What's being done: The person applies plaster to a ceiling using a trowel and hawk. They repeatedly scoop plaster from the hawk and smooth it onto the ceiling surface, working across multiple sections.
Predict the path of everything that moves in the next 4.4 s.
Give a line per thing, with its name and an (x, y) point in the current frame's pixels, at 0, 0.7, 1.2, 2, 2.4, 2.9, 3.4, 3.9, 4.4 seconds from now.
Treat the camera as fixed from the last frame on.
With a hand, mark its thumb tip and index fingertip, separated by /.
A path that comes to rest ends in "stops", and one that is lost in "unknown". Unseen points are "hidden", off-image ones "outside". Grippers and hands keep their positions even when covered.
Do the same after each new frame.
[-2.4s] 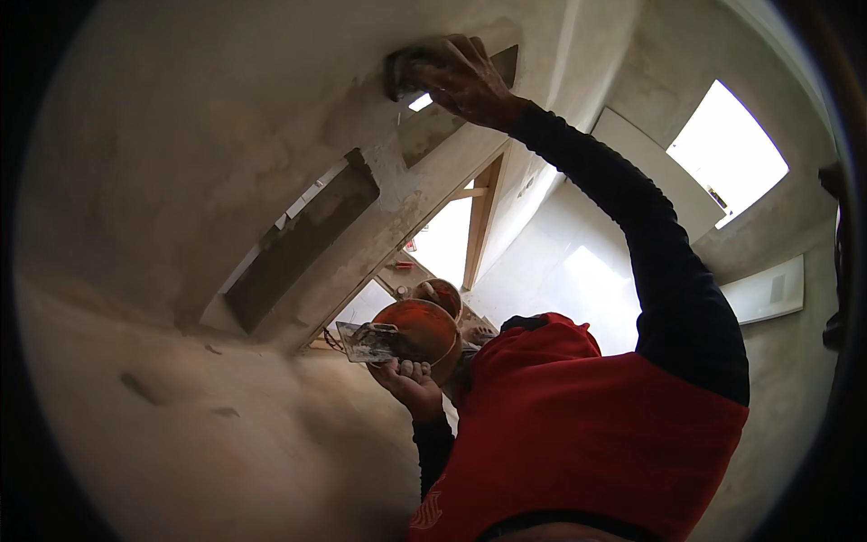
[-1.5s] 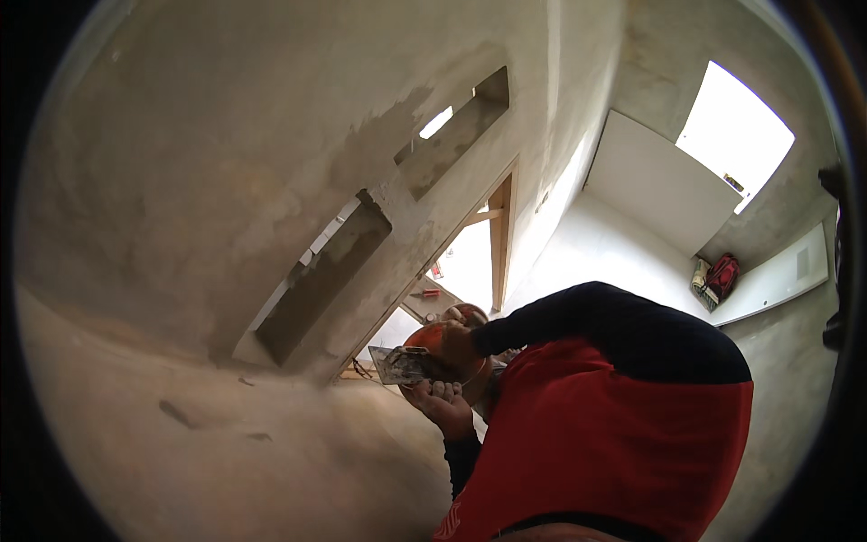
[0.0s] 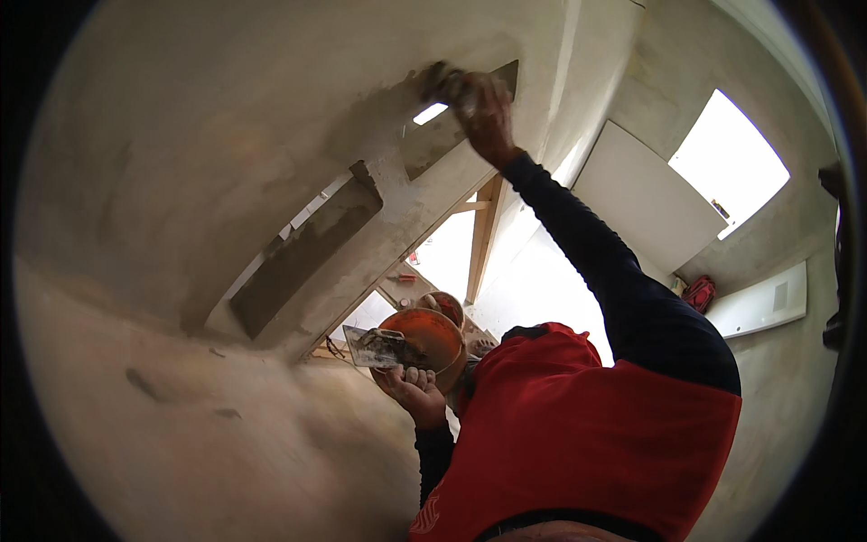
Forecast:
dark plastering float: (439, 84) (430, 90) (462, 69) (417, 284) (411, 349) (448, 223) (450, 86) (446, 96) (451, 78)
left hand: (400, 367)/(383, 357) (400, 366)/(390, 357) (402, 369)/(379, 357) (401, 366)/(393, 363) (404, 367)/(399, 370) (401, 368)/(402, 378) (400, 368)/(391, 362) (402, 368)/(393, 365) (400, 368)/(398, 371)
right hand: (458, 99)/(464, 70) (437, 113)/(452, 83) (460, 75)/(490, 64) (441, 289)/(428, 279) (424, 353)/(422, 343) (475, 226)/(461, 201) (457, 108)/(481, 85) (449, 108)/(475, 89) (451, 91)/(482, 77)

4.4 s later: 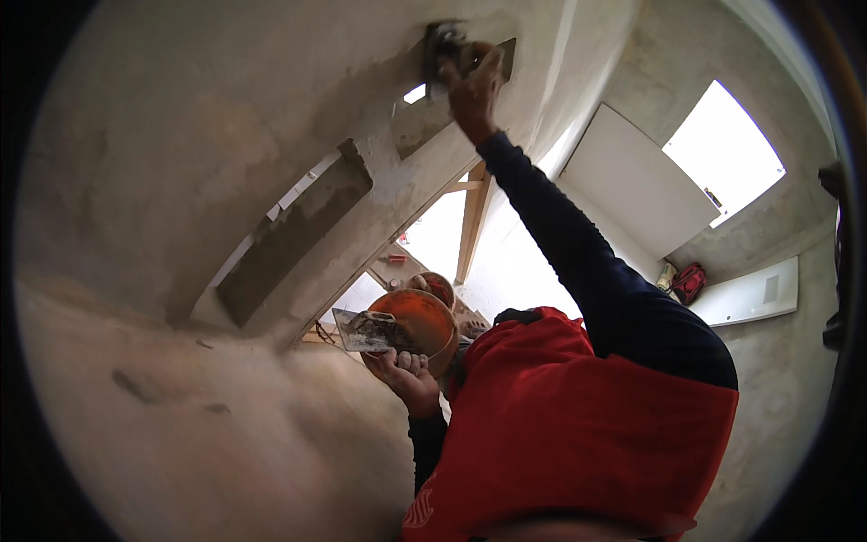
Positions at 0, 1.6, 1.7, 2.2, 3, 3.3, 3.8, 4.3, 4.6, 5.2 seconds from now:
dark plastering float: (444, 51) (434, 88) (422, 93) (435, 84) (437, 67) (442, 81) (418, 70) (450, 53) (427, 66) (478, 42)
left hand: (390, 350)/(388, 353) (393, 358)/(397, 370) stops
right hand: (445, 65)/(477, 51) (439, 116)/(462, 91) (432, 120)/(453, 92) (446, 102)/(465, 73) (444, 84)/(471, 66) (444, 87)/(472, 71) (425, 86)/(456, 64) (446, 69)/(477, 53) (431, 84)/(462, 64) (477, 51)/(507, 44)

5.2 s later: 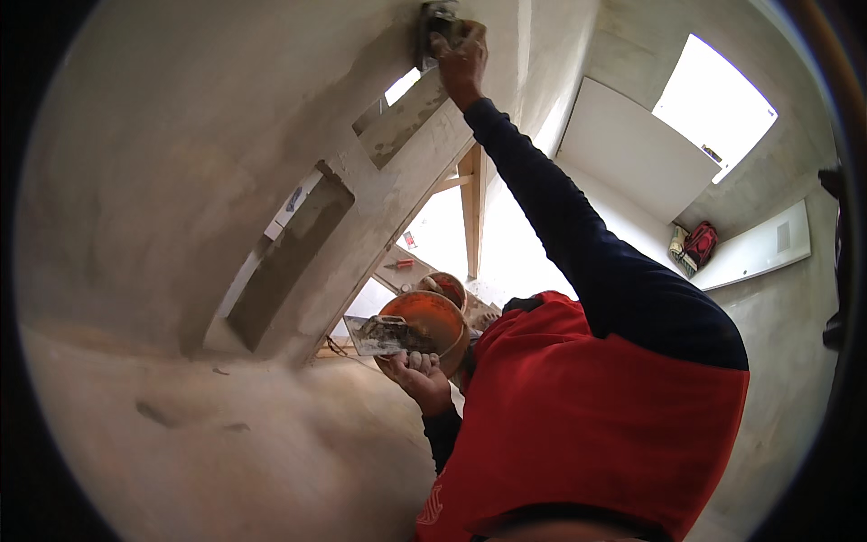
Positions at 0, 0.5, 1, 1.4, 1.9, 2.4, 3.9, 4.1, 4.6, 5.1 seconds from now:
dark plastering float: (435, 31) (396, 107) (419, 84) (454, 69) (383, 120) (441, 72) (440, 39) (427, 90) (408, 331) (416, 334)
left hand: (400, 352)/(406, 367) (399, 352)/(405, 365) (398, 351)/(405, 364) (398, 353)/(404, 361) (398, 351)/(404, 362) (398, 352)/(405, 362) (399, 351)/(406, 362) (402, 352)/(391, 348) (409, 350)/(406, 354) (402, 353)/(400, 357)
right hand: (435, 40)/(464, 28) (415, 104)/(397, 99) (432, 67)/(417, 62) (464, 65)/(448, 57) (397, 98)/(380, 96) (432, 74)/(426, 66) (438, 45)/(466, 30) (430, 117)/(439, 94) (422, 340)/(418, 333) (429, 336)/(416, 325)

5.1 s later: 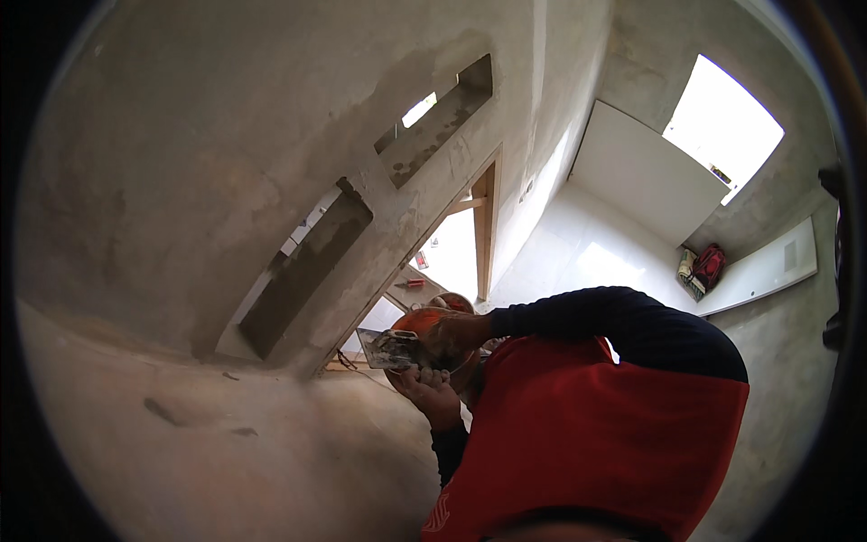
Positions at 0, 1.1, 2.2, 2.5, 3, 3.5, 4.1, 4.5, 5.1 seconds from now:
dark plastering float: (427, 352) (398, 102) (455, 70) (467, 58) (451, 67) (436, 71) (382, 118) (458, 103) (415, 120)
flat steel trowel: (387, 348) (389, 350) (390, 353) (392, 358) (392, 357) (391, 358) (388, 363) stops
orange plaster bucket: (431, 340) (435, 349) (436, 352) (440, 358) (443, 363) (437, 362) stops
left hand: (414, 369)/(411, 373) (412, 368)/(405, 367) (413, 368)/(398, 359) (410, 369)/(410, 375) (399, 371)/(408, 386) (396, 377)/(403, 393) (394, 385)/(399, 398) (392, 392)/(397, 408) (395, 392)/(398, 409)
right hand: (440, 354)/(428, 343) (418, 121)/(433, 89) (455, 74)/(477, 62) (460, 68)/(481, 59) (457, 71)/(480, 55) (429, 96)/(447, 69) (400, 138)/(409, 101) (465, 103)/(459, 102) (438, 105)/(411, 104)

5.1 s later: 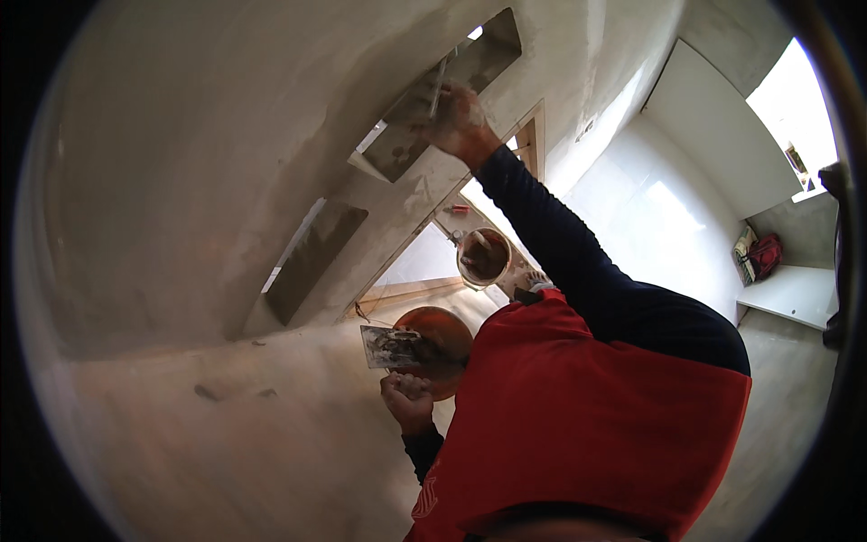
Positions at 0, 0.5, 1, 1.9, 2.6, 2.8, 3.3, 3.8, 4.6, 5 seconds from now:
dark plastering float: (423, 98) (416, 121) (408, 113) outside (442, 353) (444, 352) (455, 298) (500, 45) (489, 46) (493, 42)
right hand: (451, 77)/(417, 76) (448, 100)/(418, 100) (427, 83)/(400, 82) outside (450, 342)/(451, 336) (459, 347)/(457, 340) (470, 281)/(453, 281) (527, 59)/(497, 42) (506, 59)/(487, 39) (518, 51)/(486, 34)

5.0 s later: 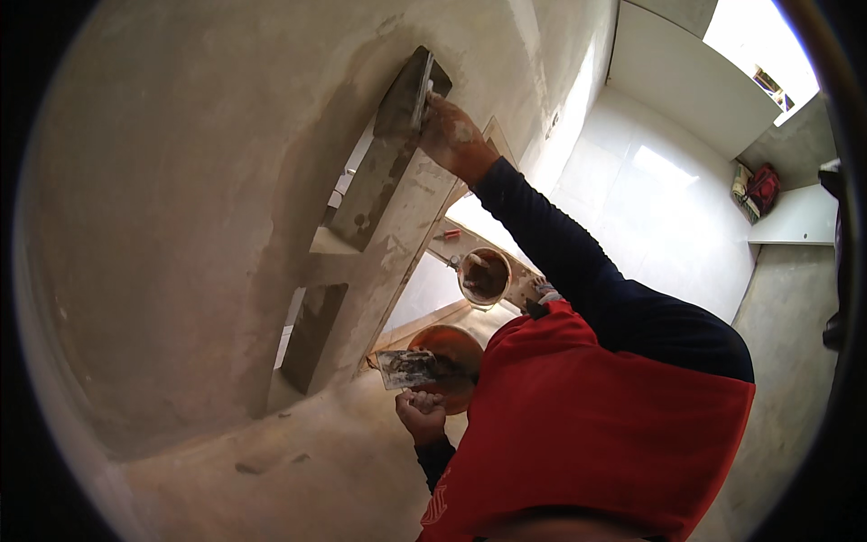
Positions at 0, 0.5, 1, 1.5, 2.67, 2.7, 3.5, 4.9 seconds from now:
dark plastering float: (409, 98) (404, 192) (353, 245) (342, 218) (337, 225) (338, 225) (358, 190) (434, 342)
orange plaster bucket: (444, 369) (445, 368) (445, 366) (442, 367) (440, 367) (440, 366) (436, 371) (421, 395)
left hand: (409, 391)/(409, 405) (413, 391)/(417, 403) (417, 390)/(423, 400) (416, 393)/(423, 403) (416, 395)/(421, 406) (416, 394)/(421, 405) (414, 395)/(421, 405) (410, 384)/(415, 373)
right hand: (432, 99)/(402, 92) (428, 188)/(406, 181) (357, 235)/(353, 229) (354, 208)/(329, 208) (348, 236)/(327, 215) (346, 231)/(324, 212) (360, 193)/(337, 181) (465, 363)/(459, 356)

